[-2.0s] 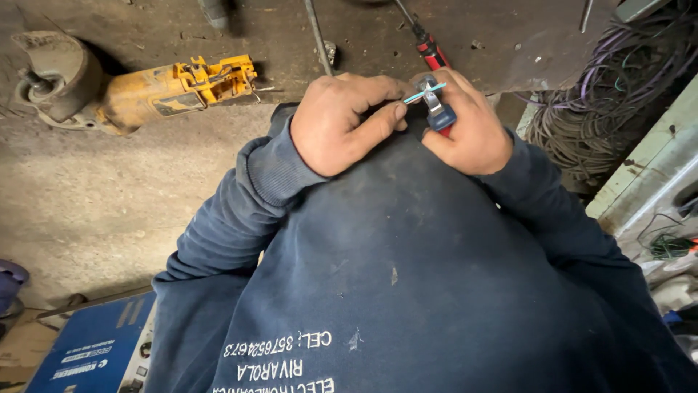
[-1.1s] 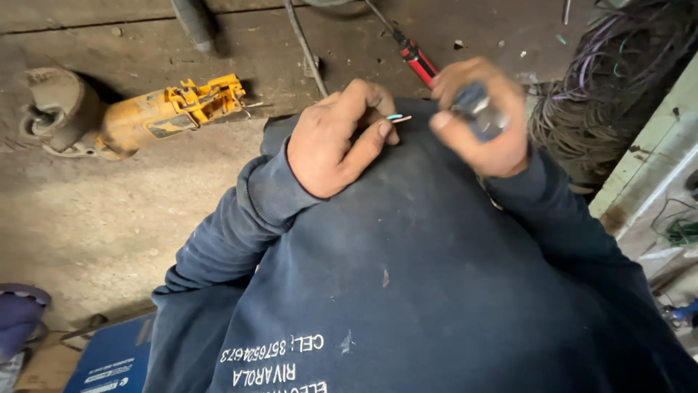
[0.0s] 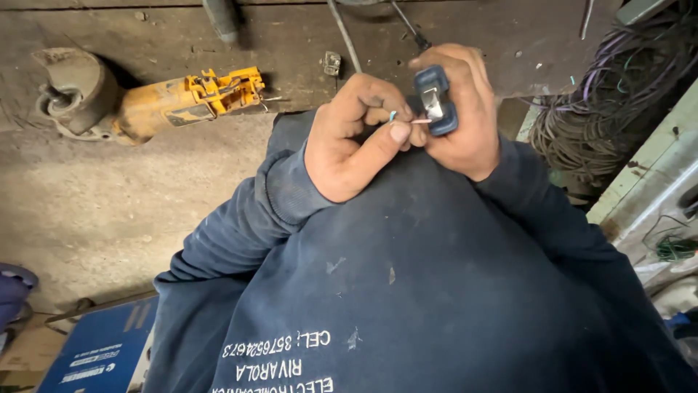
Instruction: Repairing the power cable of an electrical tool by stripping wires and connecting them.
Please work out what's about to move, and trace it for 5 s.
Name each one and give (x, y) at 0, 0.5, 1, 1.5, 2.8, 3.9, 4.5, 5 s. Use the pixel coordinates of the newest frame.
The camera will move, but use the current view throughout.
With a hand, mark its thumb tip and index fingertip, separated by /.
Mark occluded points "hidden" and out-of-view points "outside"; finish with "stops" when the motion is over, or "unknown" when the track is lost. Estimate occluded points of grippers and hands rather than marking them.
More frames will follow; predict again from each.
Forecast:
red and blue cutting pliers: (434, 100) (433, 108) (430, 101) (435, 105) (426, 115) (423, 144) (438, 120) (414, 126)
gray power cable: (348, 42) (344, 46) (332, 54) (339, 59) (333, 59) (336, 48) (336, 54) (332, 58)
left hand: (401, 128)/(398, 119) (401, 130)/(400, 119) (400, 140)/(398, 134) (405, 145)/(406, 135) (402, 150)/(398, 141) (405, 177)/(403, 168) (388, 165)/(398, 166) (391, 169)/(389, 170)
right hand: (399, 118)/(423, 67) (395, 120)/(422, 62) (407, 78)/(425, 42) (410, 75)/(421, 52) (400, 104)/(416, 74) (394, 151)/(406, 124) (429, 128)/(422, 97) (400, 135)/(389, 99)

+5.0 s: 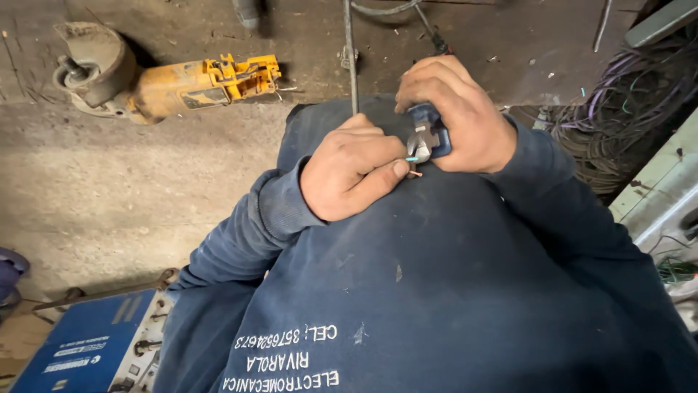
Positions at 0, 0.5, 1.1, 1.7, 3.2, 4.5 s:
red and blue cutting pliers: (426, 131) (425, 132) (419, 129) (428, 131) (490, 74) outside
gray power cable: (351, 60) (346, 64) (354, 66) (345, 64) (357, 26) outside
left hand: (403, 172)/(401, 173) (406, 170)/(401, 166) (404, 166)/(393, 169) (407, 169)/(403, 160) (376, 160)/(381, 153) outside
right hand: (411, 139)/(404, 103) (407, 143)/(415, 111) (401, 120)/(405, 100) (405, 142)/(411, 102) (464, 74)/(479, 47) outside

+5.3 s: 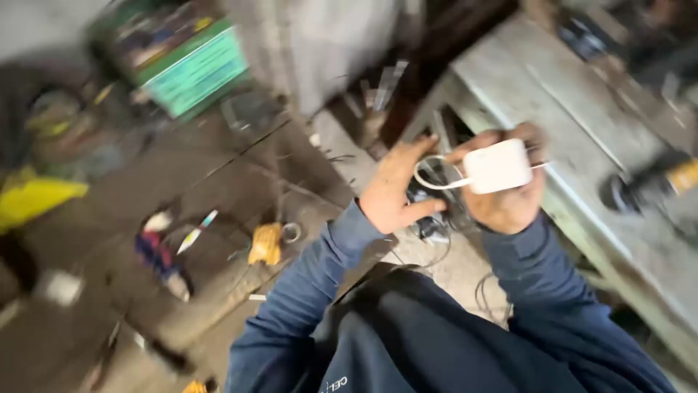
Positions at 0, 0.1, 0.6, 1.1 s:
white charger with cord: (496, 167) (494, 177) (504, 234) (523, 191)
left hand: (437, 203)/(430, 147) (437, 198)/(442, 177) (480, 232)/(481, 226) (465, 224)/(458, 224)
right hand: (535, 184)/(521, 141) (521, 199)/(511, 156) (528, 250)/(521, 234) (578, 184)/(550, 187)

